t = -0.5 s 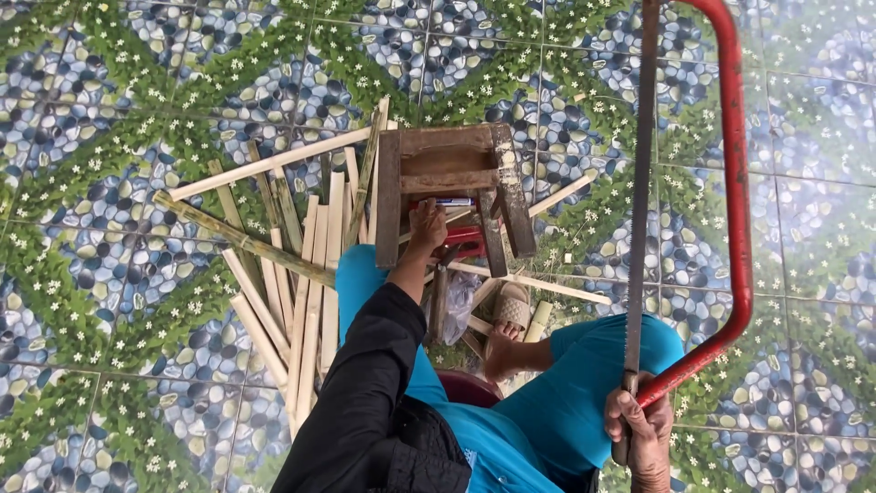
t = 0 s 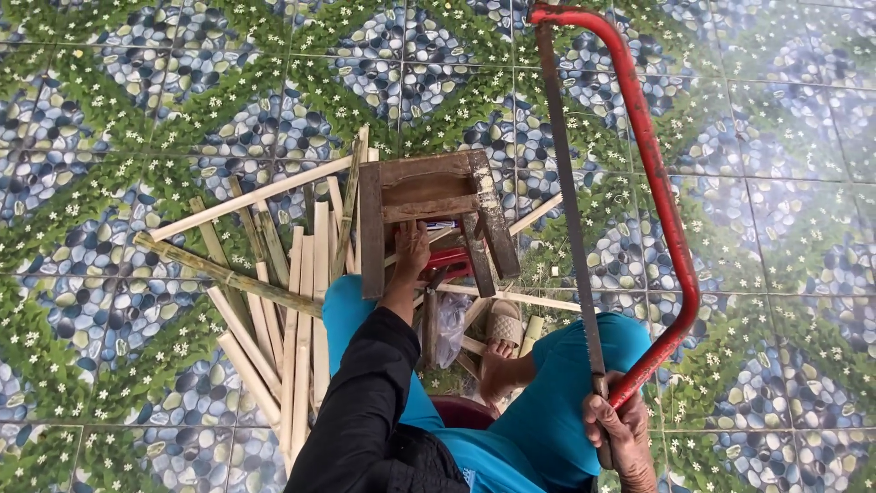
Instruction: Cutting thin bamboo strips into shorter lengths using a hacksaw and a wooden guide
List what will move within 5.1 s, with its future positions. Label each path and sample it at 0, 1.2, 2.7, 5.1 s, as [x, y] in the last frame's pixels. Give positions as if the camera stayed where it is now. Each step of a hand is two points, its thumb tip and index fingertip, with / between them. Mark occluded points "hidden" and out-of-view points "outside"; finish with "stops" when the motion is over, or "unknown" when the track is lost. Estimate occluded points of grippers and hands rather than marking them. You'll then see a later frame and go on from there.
red-framed hacksaw: [658, 185] [663, 185] [674, 209] [678, 220]
left hand: [425, 234]/[423, 220] [412, 225]/[410, 217] [422, 239]/[421, 236] [379, 231]/[379, 218]
right hand: [593, 395]/[600, 391] [590, 384]/[598, 373] [585, 385]/[595, 383] [584, 391]/[591, 389]

